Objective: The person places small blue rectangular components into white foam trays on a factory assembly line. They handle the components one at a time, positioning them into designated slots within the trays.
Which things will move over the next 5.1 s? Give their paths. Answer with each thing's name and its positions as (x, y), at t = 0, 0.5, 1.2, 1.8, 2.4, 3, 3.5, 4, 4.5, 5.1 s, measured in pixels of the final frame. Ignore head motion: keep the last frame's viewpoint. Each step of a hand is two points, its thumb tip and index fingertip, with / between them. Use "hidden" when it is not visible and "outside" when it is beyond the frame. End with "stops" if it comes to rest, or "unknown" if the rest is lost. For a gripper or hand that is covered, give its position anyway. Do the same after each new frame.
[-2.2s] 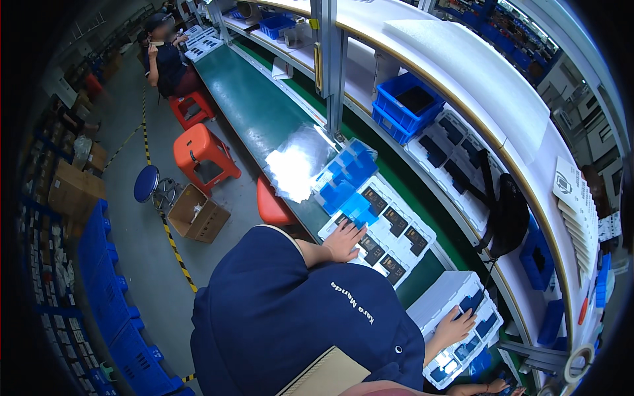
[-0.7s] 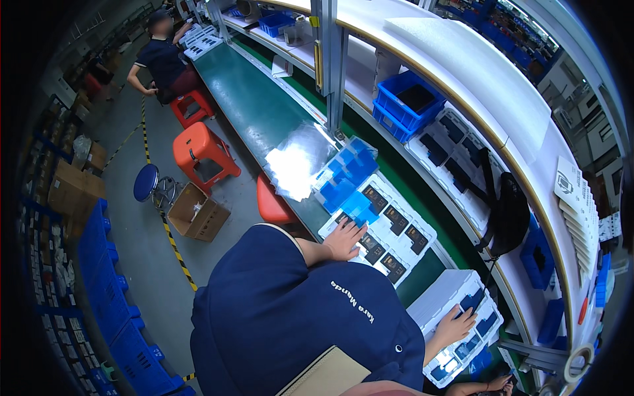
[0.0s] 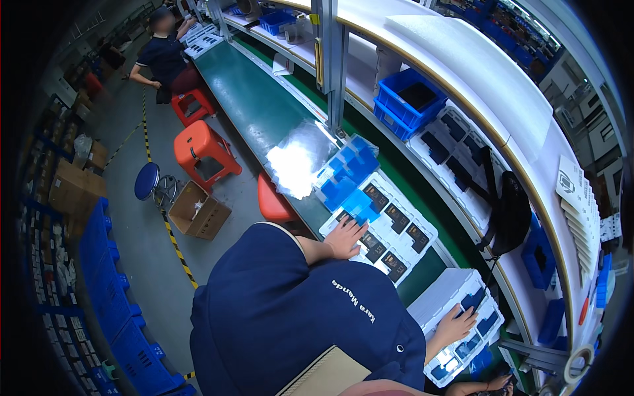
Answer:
clear backing sheet with blue films: (358, 207) (358, 207) (358, 207) (326, 204) (344, 210) (339, 200) (346, 207) stops
left hand: (359, 247)/(367, 225) (359, 247)/(367, 225) (360, 229)/(357, 207) (339, 244)/(334, 218) (352, 249)/(348, 229) (352, 250)/(352, 222) (353, 252)/(349, 226) stops

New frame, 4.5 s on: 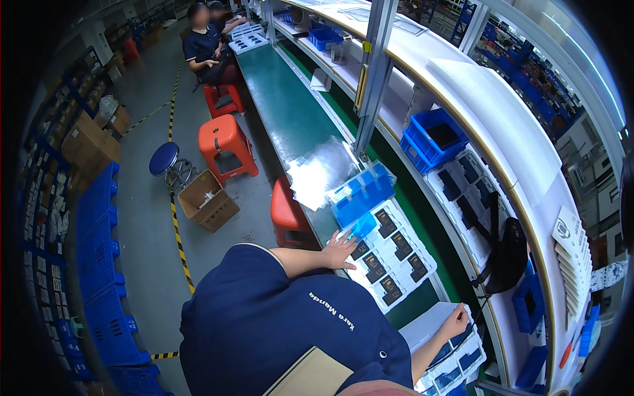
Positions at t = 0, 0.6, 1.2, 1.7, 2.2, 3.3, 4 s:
clear backing sheet with blue films: (358, 228) (359, 226) (355, 225) (358, 225) (363, 255) (372, 254) (367, 219)
left hand: (355, 270)/(356, 244) (354, 270)/(355, 245) (354, 269)/(354, 245) (355, 270)/(355, 246) (363, 275)/(369, 265) (368, 259)/(369, 255) (359, 224)/(359, 228)
right hand: (462, 305)/(458, 309) (461, 305)/(457, 309) (467, 342)/(470, 339) (426, 367)/(431, 365) (375, 310)/(379, 302) (376, 272)/(390, 267) (370, 244)/(377, 244)

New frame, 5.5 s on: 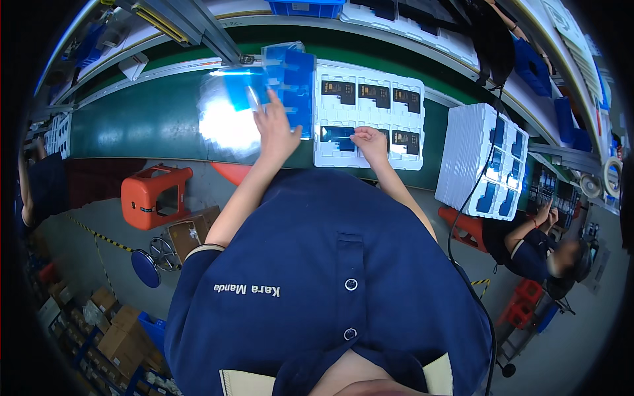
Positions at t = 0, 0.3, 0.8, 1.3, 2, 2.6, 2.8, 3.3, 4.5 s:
clear backing sheet with blue films: (248, 90) (286, 84) (299, 78) (357, 123) (361, 133) (316, 129) (281, 122) (297, 116) (303, 114)
blue protective film piece: hidden hidden hidden hidden (370, 133) (374, 118) (370, 134) (367, 138) (366, 138)
left hand: (298, 125)/(268, 92) (319, 131)/(294, 94) (320, 125)/(306, 96) (347, 143)/(345, 107) (349, 133)/(348, 132) (292, 113)/(297, 120) (268, 109)/(273, 114) (287, 111)/(285, 105) (300, 111)/(295, 101)
right hand: (351, 137)/(354, 132) (350, 138)/(353, 134) (359, 134)/(367, 116) (368, 138)/(369, 117) (379, 137)/(375, 130) (388, 122)/(384, 116) (382, 136)/(382, 128) stops

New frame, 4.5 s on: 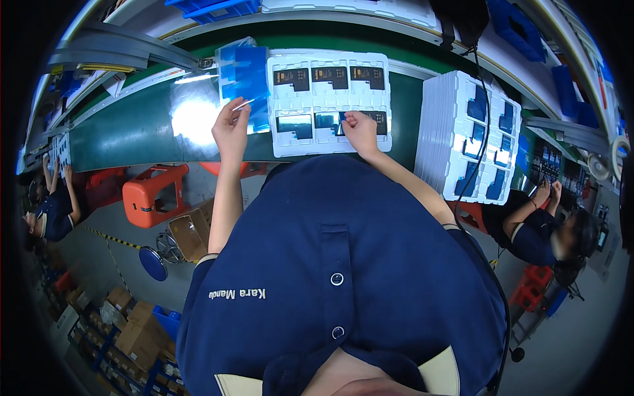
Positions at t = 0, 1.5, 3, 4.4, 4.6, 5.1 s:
clear backing sheet with blue films: (252, 110) (256, 131) hidden hidden hidden hidden
blue protective film piece: hidden (279, 104) (373, 117) (369, 121) stops
left hand: (247, 108)/(242, 99) (247, 137)/(254, 132) (349, 154)/(349, 110) (349, 153)/(352, 118) (313, 121)/(300, 106) (244, 112)/(240, 117)
right hand: (343, 122)/(346, 114) (305, 98)/(304, 92) (383, 120)/(386, 113) (379, 123)/(388, 110) (386, 127)/(397, 112) (373, 121)/(388, 103)

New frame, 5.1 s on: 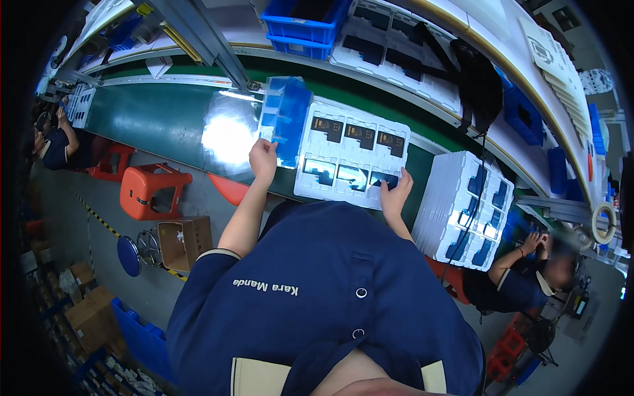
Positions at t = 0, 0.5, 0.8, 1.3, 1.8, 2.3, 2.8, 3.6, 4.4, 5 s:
clear backing sheet with blue films: (283, 123) (295, 138) (302, 147) (272, 109) (249, 116) (261, 120) (283, 113) (306, 153) (286, 132) (284, 135)
blue protective film piece: hidden hidden (308, 152) (322, 135) (331, 133) (329, 132) (327, 128) stops
blue protective film piece: hidden hidden hidden hidden hidden hidden hidden (312, 151) (359, 138) (358, 138)
left hand: (275, 144)/(270, 148) (286, 153)/(284, 136) (287, 156)/(289, 151) (267, 133)/(267, 140) (250, 127)/(256, 133) (253, 127)/(256, 128) (273, 137)/(270, 114) (295, 148)/(290, 154) (272, 123)/(279, 131) (272, 124)/(278, 133)
right hand: (385, 183)/(402, 169) (305, 162)/(313, 140) (313, 160)/(313, 156) (334, 129)/(332, 129) (340, 135)/(347, 129) (340, 135)/(346, 130) (324, 134)/(338, 119) (322, 155)/(321, 152) (369, 140)/(374, 135) (368, 140)/(374, 137)

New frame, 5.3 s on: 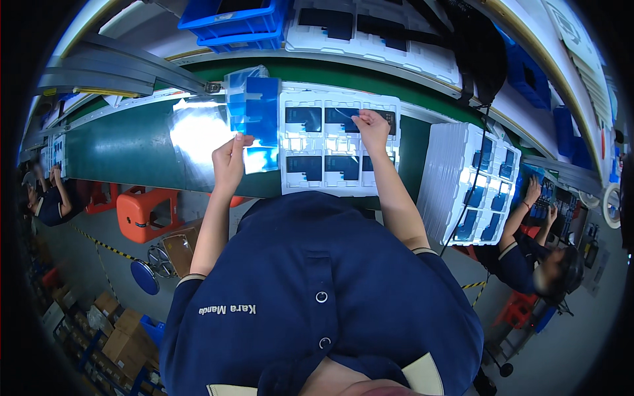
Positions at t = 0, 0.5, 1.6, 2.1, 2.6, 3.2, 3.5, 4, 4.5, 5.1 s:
clear backing sheet with blue films: (256, 141) (256, 142) (275, 143) (290, 165) (307, 165) (256, 175) (262, 176) (256, 166) (256, 157) (293, 165)
blue protective film piece: hidden hidden hidden (299, 161) (372, 122) (375, 118) stops
left hand: (239, 134)/(250, 139) (239, 136)/(250, 140) (263, 167)/(261, 145) (277, 168)/(277, 171) (278, 155)/(287, 169) (229, 178)/(247, 179) (236, 171)/(252, 172) (247, 171)/(240, 160) (243, 169)/(237, 159) (279, 168)/(280, 178)
right hand: (354, 117)/(360, 113) (354, 117)/(359, 112) (293, 156)/(293, 133) (305, 167)/(305, 165) (380, 130)/(380, 125) (385, 119)/(391, 112) (386, 119)/(391, 113) (386, 118)/(390, 112) (389, 116)/(399, 112) (391, 143)/(394, 138)

